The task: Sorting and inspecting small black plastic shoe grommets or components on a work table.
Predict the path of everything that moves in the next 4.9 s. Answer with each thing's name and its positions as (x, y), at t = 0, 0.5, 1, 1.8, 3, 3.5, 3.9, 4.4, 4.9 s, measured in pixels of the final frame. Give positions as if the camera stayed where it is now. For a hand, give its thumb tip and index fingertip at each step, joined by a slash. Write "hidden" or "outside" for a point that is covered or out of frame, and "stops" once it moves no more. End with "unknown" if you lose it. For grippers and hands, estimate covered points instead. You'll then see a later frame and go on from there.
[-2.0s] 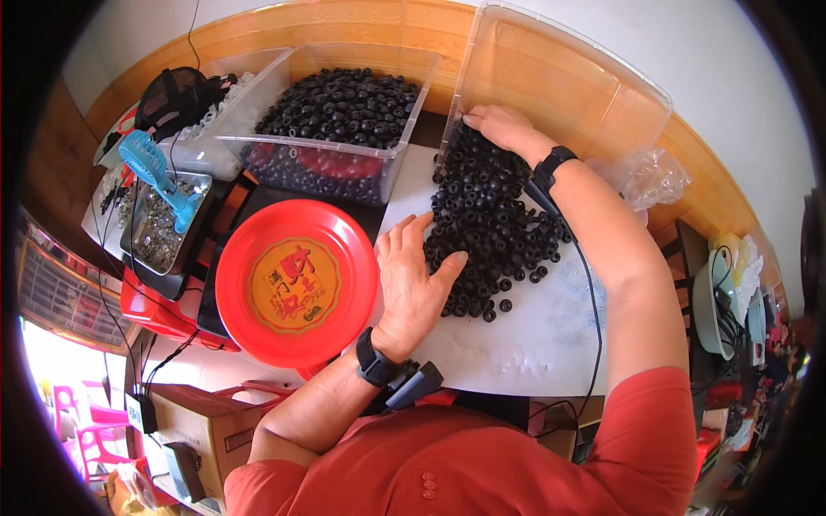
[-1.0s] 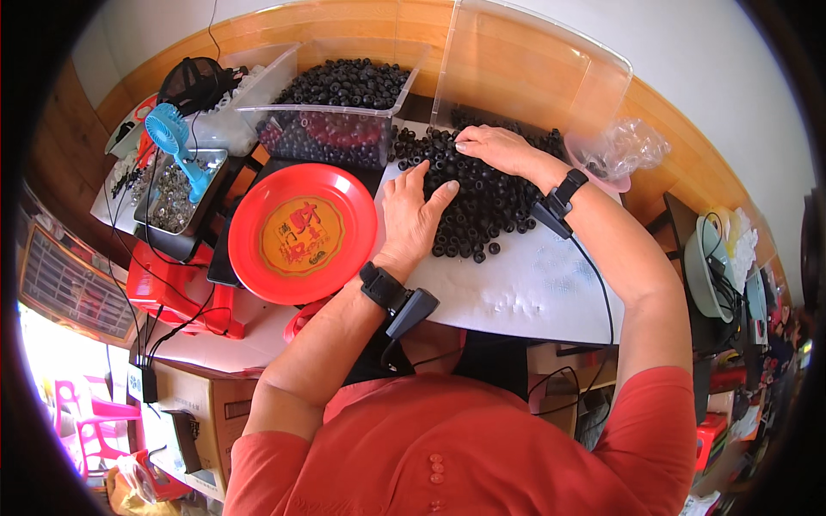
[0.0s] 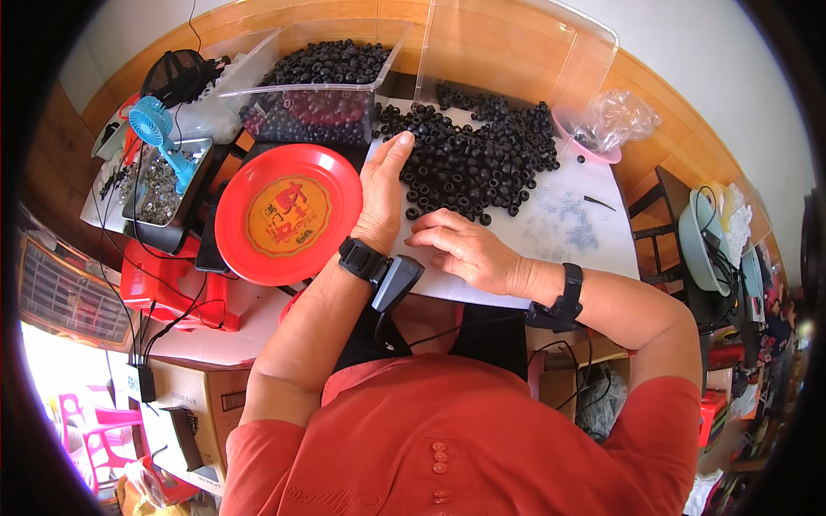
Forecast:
pile of black plastic grommets: (475, 155) (472, 148) (476, 137) (483, 152) (489, 163) (482, 164) (477, 157) stops
left hand: (406, 135)/(407, 133) (409, 132)/(414, 133) (371, 130)/(393, 131) (419, 151)/(404, 145) (430, 174)/(415, 153) (436, 175)/(427, 163) stops
right hand: (438, 261)/(413, 242) (475, 110)/(466, 85) (418, 225)/(403, 201) (467, 91)/(458, 82) (407, 113)/(406, 112) (422, 146)/(433, 137) (423, 104)/(423, 99) (408, 106)/(400, 103) (405, 114)/(397, 114)

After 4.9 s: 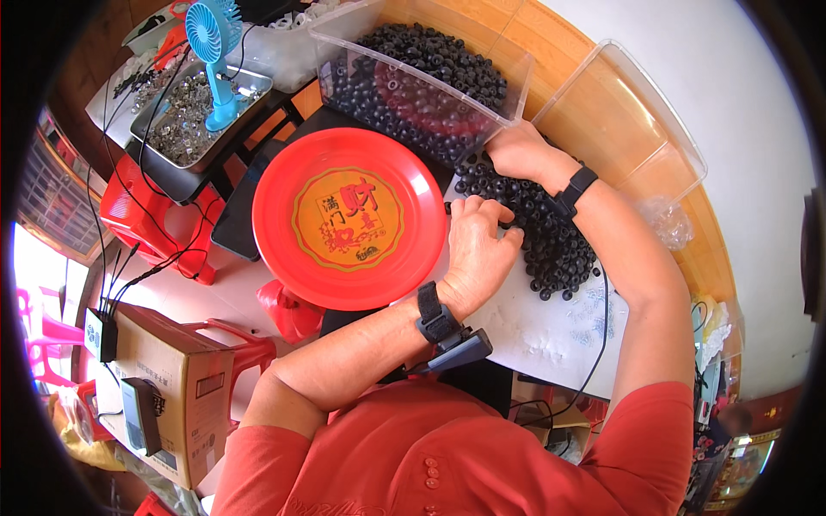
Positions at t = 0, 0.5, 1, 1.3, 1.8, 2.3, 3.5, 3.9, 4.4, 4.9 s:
red plastic plate with gold center: (348, 218) (348, 218) (348, 218) (348, 218) (347, 211) (344, 214) (257, 229) (279, 225) (303, 222) (317, 207)
pile of black plastic grommets: (542, 222) (545, 224) (551, 213) (552, 199) (554, 194) (558, 195) (552, 189) (552, 189) (546, 201) (552, 200)
left hand: (514, 233)/(506, 219) (510, 231)/(502, 218) (524, 247)/(516, 232) (308, 263)/(315, 252) (275, 261)/(290, 264) (292, 263)/(291, 259) (197, 292)/(194, 270) (213, 282)/(214, 259) (246, 272)/(242, 260) (247, 251)/(251, 238)
right hand: (489, 145)/(479, 140) (489, 160)/(474, 151) (471, 155)/(469, 152) (469, 166)/(475, 160) (460, 165)/(476, 161) (480, 168)/(482, 171) (405, 156)/(407, 155) (414, 160)/(412, 157) (457, 174)/(460, 172) (446, 197)/(449, 191)

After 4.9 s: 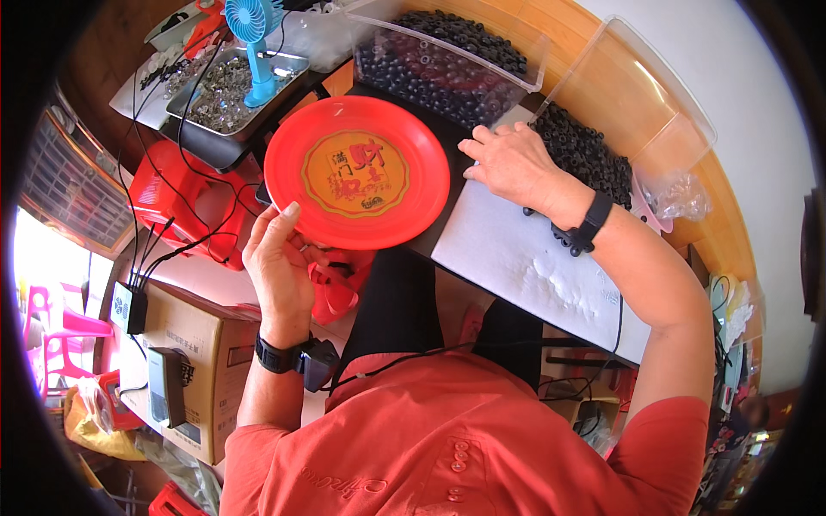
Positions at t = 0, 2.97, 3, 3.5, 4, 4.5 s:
red plastic plate with gold center: (356, 173) (389, 159) stops
pile of black plastic grommets: (574, 161) (567, 193) (567, 193) (567, 192) (584, 176) (581, 175)
left hand: (292, 207)/(294, 198) (500, 173)/(487, 128) (500, 173)/(487, 128) (505, 176)/(499, 138) (510, 155)/(495, 135) (513, 157)/(498, 141)
right hand: (476, 162)/(479, 157) (497, 145)/(496, 133) (498, 144)/(496, 133) (553, 144)/(547, 139) (523, 209)/(513, 177) (537, 200)/(531, 196)

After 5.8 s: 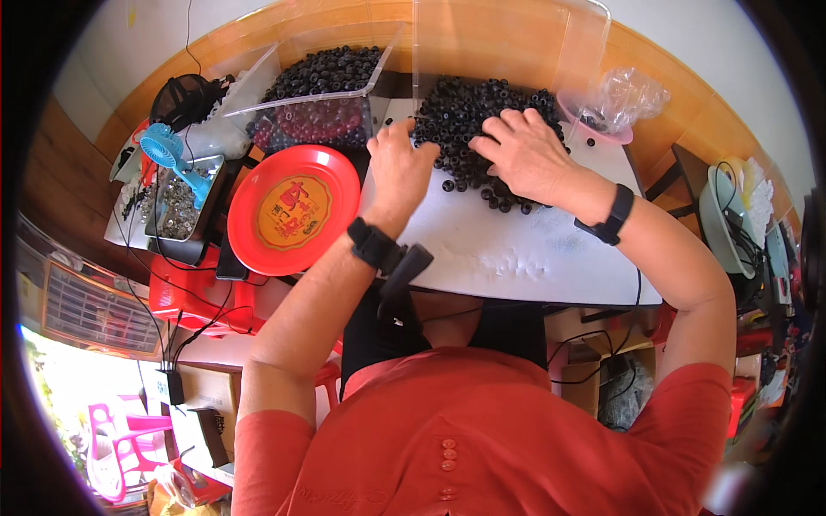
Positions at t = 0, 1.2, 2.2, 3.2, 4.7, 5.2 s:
pile of black plastic grommets: (480, 132) (478, 141) (480, 143) (492, 144) (510, 138) (508, 136)
left hand: (428, 149)/(409, 126) (416, 135)/(392, 113) (423, 127)/(393, 106) (475, 152)/(445, 126) (521, 187)/(531, 182) (516, 180)/(531, 171)
right hand: (491, 161)/(485, 148) (542, 279)/(544, 272) (546, 284)/(553, 276) stops

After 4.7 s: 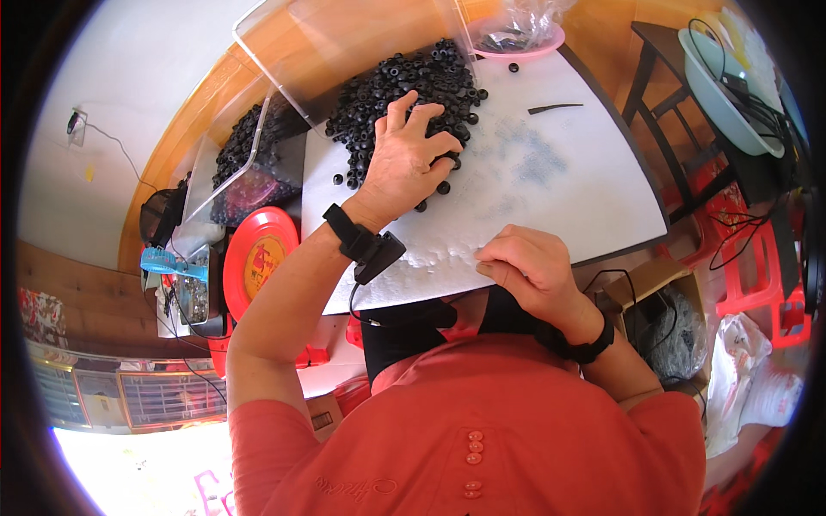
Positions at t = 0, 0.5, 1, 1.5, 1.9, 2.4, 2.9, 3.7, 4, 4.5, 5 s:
pile of black plastic grommets: (407, 116) (405, 115) (405, 114) (401, 114) (397, 115) (409, 117) (398, 118) (401, 112) (400, 114) (403, 120) (407, 135)
left hand: (445, 159)/(452, 149) (437, 155)/(448, 137) (442, 144)/(453, 128) unknown

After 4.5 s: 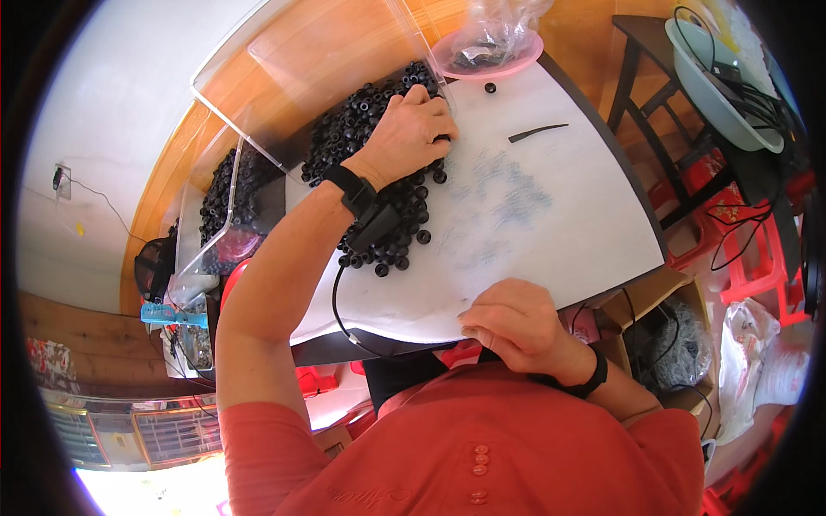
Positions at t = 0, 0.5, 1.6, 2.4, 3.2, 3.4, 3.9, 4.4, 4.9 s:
pile of black plastic grommets: (377, 161) (383, 176) (373, 162) (372, 162) (376, 169) (370, 142) stops
left hand: (441, 144)/(443, 139) (385, 123)/(394, 113) (427, 162)/(442, 145) (423, 151)/(433, 137) (414, 123)/(417, 105) (480, 134)/(497, 122) (488, 130)/(494, 126) (346, 149)/(327, 120) (347, 274)/(340, 262)
right hand: (477, 326)/(473, 321) (475, 325)/(473, 320) (476, 325)/(472, 320) (474, 326)/(471, 321) (474, 327)/(472, 324) (476, 327)/(474, 322) (472, 329)/(469, 320) (473, 320)/(471, 316) outside

